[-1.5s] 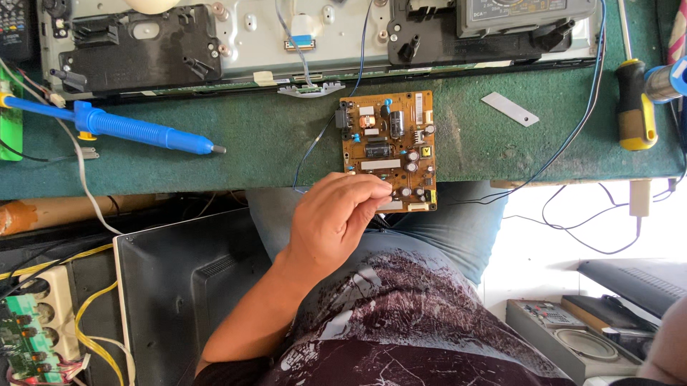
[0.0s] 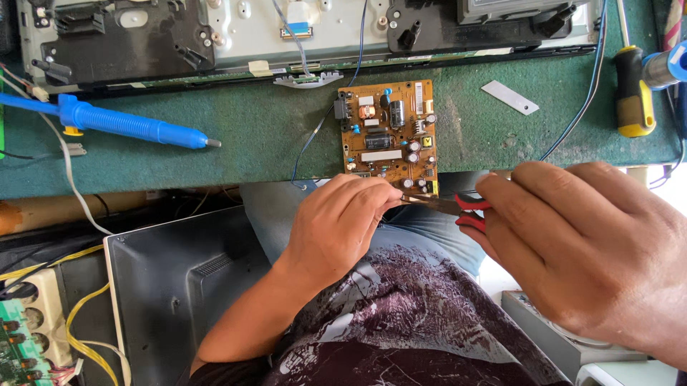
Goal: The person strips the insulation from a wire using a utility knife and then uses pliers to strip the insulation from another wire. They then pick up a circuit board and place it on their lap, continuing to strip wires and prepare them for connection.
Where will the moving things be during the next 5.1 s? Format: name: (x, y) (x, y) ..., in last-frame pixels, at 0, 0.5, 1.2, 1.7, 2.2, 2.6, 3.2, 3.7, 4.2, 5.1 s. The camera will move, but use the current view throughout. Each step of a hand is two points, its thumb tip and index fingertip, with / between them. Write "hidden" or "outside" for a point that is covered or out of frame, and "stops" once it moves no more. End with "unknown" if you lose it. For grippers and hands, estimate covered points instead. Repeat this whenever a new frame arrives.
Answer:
red-handled needle-nose pliers: (457, 207) (448, 167) (442, 169) (439, 169) (434, 169) (431, 170) (465, 168) (582, 167) outside outside
left hand: (393, 198)/(391, 197) (343, 162)/(337, 160) (319, 152)/(307, 171) (324, 155)/(312, 173) (380, 167)/(372, 186) (375, 166)/(371, 185) (376, 158)/(377, 182) (399, 154)/(392, 176) (396, 172)/(391, 174) (397, 168)/(393, 172)
right hand: (460, 219)/(498, 222) (444, 174)/(496, 173) (427, 168)/(475, 180) (431, 153)/(474, 181) (446, 152)/(486, 185) (451, 150)/(488, 190) (469, 167)/(509, 171) (603, 176)/(603, 178) outside outside/(681, 100)

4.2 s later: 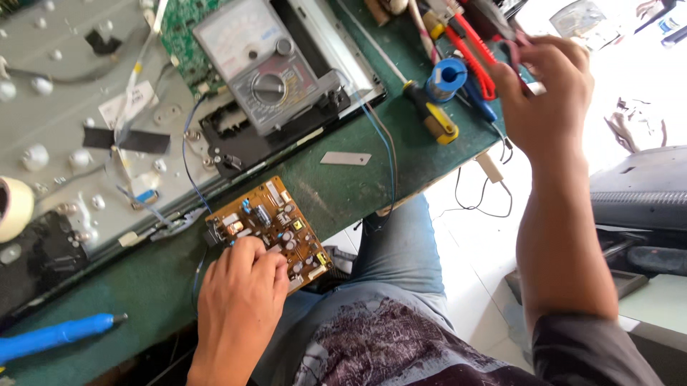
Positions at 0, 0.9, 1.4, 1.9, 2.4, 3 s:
red-handled needle-nose pliers: (508, 39) (463, 14) hidden hidden hidden hidden
thin metal tweezers: hidden hidden hidden (435, 195) (330, 241) (322, 252)
left hand: (280, 266)/(273, 272) (277, 263)/(273, 270) (258, 263)/(257, 292) (253, 263)/(256, 292) (256, 263)/(260, 288) (255, 266)/(262, 289)
right hand: (501, 67)/(515, 56) (472, 87)/(475, 96) unknown

